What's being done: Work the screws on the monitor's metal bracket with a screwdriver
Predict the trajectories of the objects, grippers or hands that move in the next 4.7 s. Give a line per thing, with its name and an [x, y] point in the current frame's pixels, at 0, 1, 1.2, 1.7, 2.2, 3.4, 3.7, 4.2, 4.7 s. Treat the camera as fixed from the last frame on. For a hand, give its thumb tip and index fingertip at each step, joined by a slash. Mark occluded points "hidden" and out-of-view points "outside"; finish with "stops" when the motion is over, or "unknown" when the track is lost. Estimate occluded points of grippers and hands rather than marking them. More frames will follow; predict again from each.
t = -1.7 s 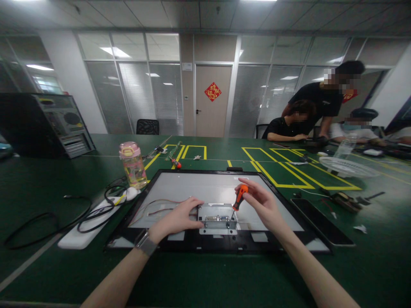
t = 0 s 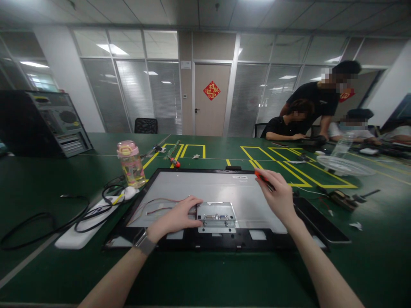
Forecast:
orange and black screwdriver: [266, 181] [263, 204] stops
silver metal monitor bracket: [216, 217] [217, 217] [218, 210] [215, 205] [217, 215] stops
left hand: [191, 231]/[194, 209] [191, 230]/[195, 209] [192, 222]/[195, 203] [190, 216]/[192, 199] [191, 225]/[194, 205] [190, 230]/[194, 210] [190, 231]/[195, 208] [196, 229]/[199, 210] [199, 232]/[202, 216]
right hand: [248, 186]/[244, 176] [225, 229]/[217, 205] [224, 220]/[219, 200] [219, 217]/[215, 202] [225, 229]/[218, 206] [225, 232]/[215, 212] [225, 232]/[214, 210] [220, 231]/[208, 212] [220, 230]/[207, 215]

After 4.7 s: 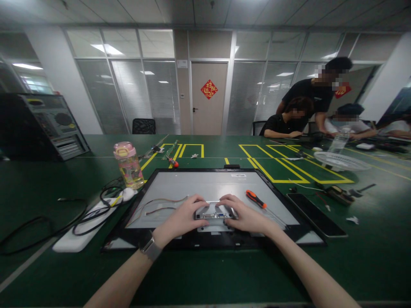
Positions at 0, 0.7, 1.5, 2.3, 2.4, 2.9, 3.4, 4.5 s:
orange and black screwdriver: [259, 202] [259, 202] [259, 202] [259, 202] [259, 202] [260, 202] [223, 192] [225, 194]
left hand: [197, 231]/[201, 215] [192, 229]/[199, 231] [193, 230]/[193, 236] [191, 229]/[193, 236] [191, 228]/[193, 235] [191, 225]/[194, 230] [202, 202]/[200, 186] [217, 193]/[217, 186]
right hand: [218, 228]/[205, 213] [218, 228]/[205, 214] [217, 229]/[206, 214] [218, 228]/[205, 212] [218, 229]/[205, 213] [246, 206]/[251, 202] [212, 199]/[210, 212] [222, 229]/[212, 205]

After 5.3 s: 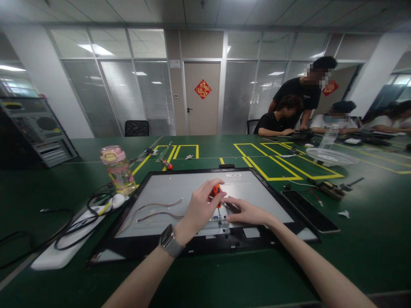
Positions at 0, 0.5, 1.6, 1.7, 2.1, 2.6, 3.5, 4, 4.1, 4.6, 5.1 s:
left hand: [213, 200]/[212, 191] [210, 198]/[208, 189] [213, 202]/[213, 193] [213, 202]/[213, 193] [204, 195]/[212, 188] [205, 192]/[212, 191] [207, 195]/[212, 191] [202, 194]/[210, 188] [202, 193]/[210, 187] [207, 196]/[213, 192] [208, 196]/[210, 192]

